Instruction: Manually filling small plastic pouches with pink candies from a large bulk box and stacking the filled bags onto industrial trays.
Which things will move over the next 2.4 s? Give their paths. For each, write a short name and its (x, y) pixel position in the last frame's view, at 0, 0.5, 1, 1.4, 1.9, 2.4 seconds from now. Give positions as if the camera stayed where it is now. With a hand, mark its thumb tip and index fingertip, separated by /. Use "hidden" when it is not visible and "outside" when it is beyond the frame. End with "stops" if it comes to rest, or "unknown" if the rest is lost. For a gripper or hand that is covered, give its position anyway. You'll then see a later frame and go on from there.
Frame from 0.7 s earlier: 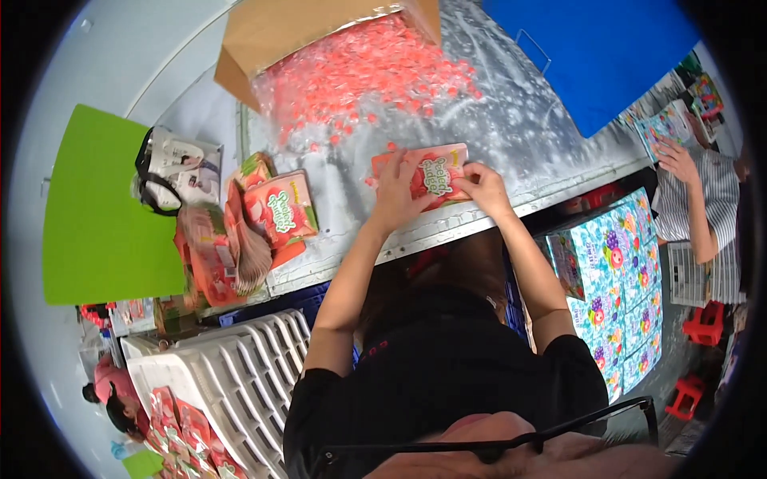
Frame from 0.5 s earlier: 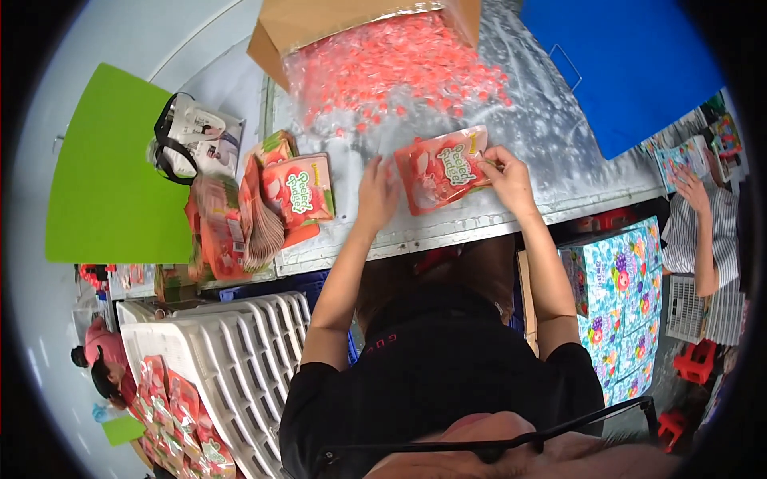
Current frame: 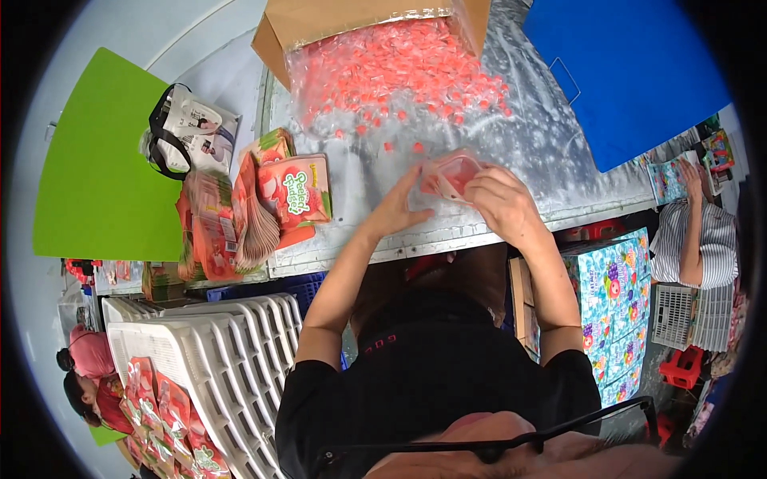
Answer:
red printed candy pouch: (451, 180) (446, 213) (435, 227) (428, 230) (405, 227) (381, 226)
left hand: (428, 206)/(422, 161) (439, 231)/(440, 195) (414, 212)/(425, 208) (399, 210)/(417, 213) (379, 207)/(399, 214) (348, 210)/(370, 212)
right hand: (475, 201)/(471, 197) (471, 218)/(476, 200) (466, 207)/(463, 205) (452, 201)/(451, 201) (427, 202)/(424, 197) (405, 178)/(398, 175)

